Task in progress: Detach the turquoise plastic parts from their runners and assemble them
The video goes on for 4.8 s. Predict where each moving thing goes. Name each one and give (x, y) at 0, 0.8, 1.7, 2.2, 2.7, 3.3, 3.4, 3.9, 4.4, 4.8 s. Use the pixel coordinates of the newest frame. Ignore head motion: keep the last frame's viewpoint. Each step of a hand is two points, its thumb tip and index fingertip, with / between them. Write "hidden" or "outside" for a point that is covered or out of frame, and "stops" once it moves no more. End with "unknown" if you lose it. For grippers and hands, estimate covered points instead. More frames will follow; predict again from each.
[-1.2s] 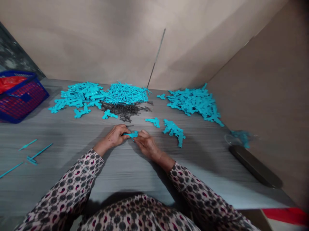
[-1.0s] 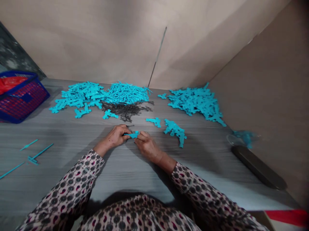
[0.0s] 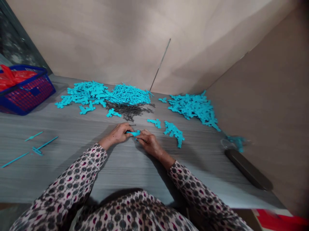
right hand: (136, 138)/(135, 142) (135, 139)/(135, 144) (136, 136)/(134, 139) (136, 137)/(132, 138) (139, 137)/(137, 138) (137, 137)/(137, 140) (137, 137)/(138, 142) (137, 137)/(138, 143) (136, 136)/(135, 141) (136, 133)/(133, 133)

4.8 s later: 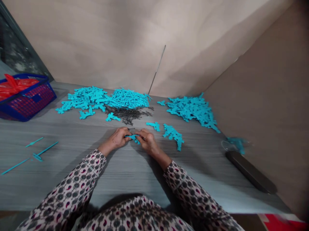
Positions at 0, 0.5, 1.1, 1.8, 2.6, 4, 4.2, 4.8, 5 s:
left hand: (131, 138)/(132, 139) (131, 139)/(132, 142) (126, 139)/(127, 139) (130, 139)/(131, 138) (131, 139)/(131, 139) (131, 139)/(132, 138) (132, 138)/(133, 137) (135, 140)/(136, 143) (136, 141)/(136, 144)
right hand: (135, 136)/(132, 136) (133, 136)/(134, 142) (132, 136)/(132, 141) (134, 137)/(131, 137) (133, 136)/(130, 137) (142, 131)/(139, 136) (146, 132)/(146, 140) (141, 135)/(143, 145) (141, 135)/(145, 144)

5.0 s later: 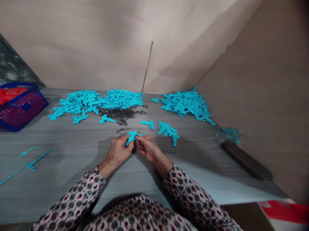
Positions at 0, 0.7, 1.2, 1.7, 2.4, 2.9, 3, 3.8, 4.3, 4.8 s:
turquoise and black plastic toy gun: (132, 137) (128, 135) (128, 137) stops
left hand: (131, 141)/(131, 145) (126, 139)/(129, 135) (126, 139)/(131, 136) (132, 142)/(128, 142) (132, 143)/(129, 143) (130, 143)/(127, 143) stops
right hand: (134, 135)/(139, 144) (139, 138)/(141, 134) (135, 142)/(130, 140) (131, 143)/(129, 145) (130, 144)/(128, 147) (131, 144)/(126, 145) stops

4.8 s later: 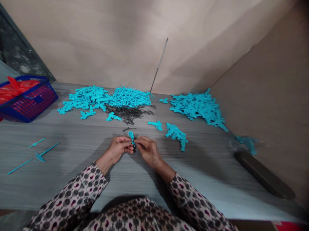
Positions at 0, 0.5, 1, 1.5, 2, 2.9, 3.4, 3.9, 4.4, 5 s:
turquoise and black plastic toy gun: (132, 138) (132, 139) (132, 139) (132, 140) (134, 141) (132, 141) (132, 142) (132, 139) (135, 146) (137, 152)
left hand: (135, 143)/(132, 142) (135, 143)/(132, 143) (134, 144)/(131, 143) (135, 144)/(132, 145) (138, 147)/(135, 148) (128, 143)/(130, 142) (129, 144)/(130, 144) (130, 141)/(131, 139) (134, 148)/(136, 143) (135, 154)/(137, 155)
right hand: (136, 143)/(132, 146) (135, 143)/(133, 147) (135, 144)/(132, 147) (135, 145)/(132, 150) (137, 147)/(134, 149) (134, 146)/(134, 152) (134, 147)/(132, 151) (145, 136)/(143, 133) (139, 148)/(139, 153) (138, 156)/(138, 152)

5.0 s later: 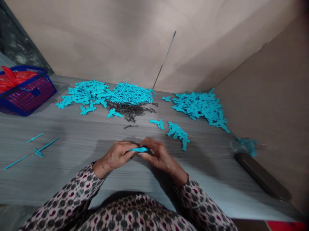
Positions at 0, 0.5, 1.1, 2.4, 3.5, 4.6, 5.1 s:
turquoise and black plastic toy gun: (139, 150) (138, 148) (139, 150) (142, 148) (140, 147) (141, 157) (142, 152)
left hand: (137, 152)/(139, 154) (137, 150)/(138, 150) (138, 149)/(136, 155) (141, 151)/(142, 153) (142, 151)/(139, 147) (142, 157)/(137, 165) (140, 152)/(141, 156)
right hand: (140, 155)/(140, 151) (142, 150)/(142, 152) (139, 152)/(138, 154) (144, 151)/(146, 153) (143, 150)/(141, 151) (143, 154)/(141, 156) (146, 151)/(144, 150)

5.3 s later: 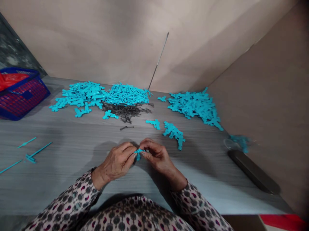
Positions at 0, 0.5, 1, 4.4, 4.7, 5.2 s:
turquoise and black plastic toy gun: (139, 153) (139, 154) (139, 154) (155, 148) (153, 138) (152, 137)
left hand: (135, 154)/(139, 154) (134, 155)/(140, 154) (136, 154)/(140, 157) (138, 149)/(142, 145) (148, 138)/(156, 137) (152, 139)/(155, 138)
right hand: (140, 153)/(140, 154) (140, 155)/(139, 155) (140, 155)/(140, 155) (160, 155)/(143, 139) (151, 143)/(147, 134) (147, 141)/(146, 138)

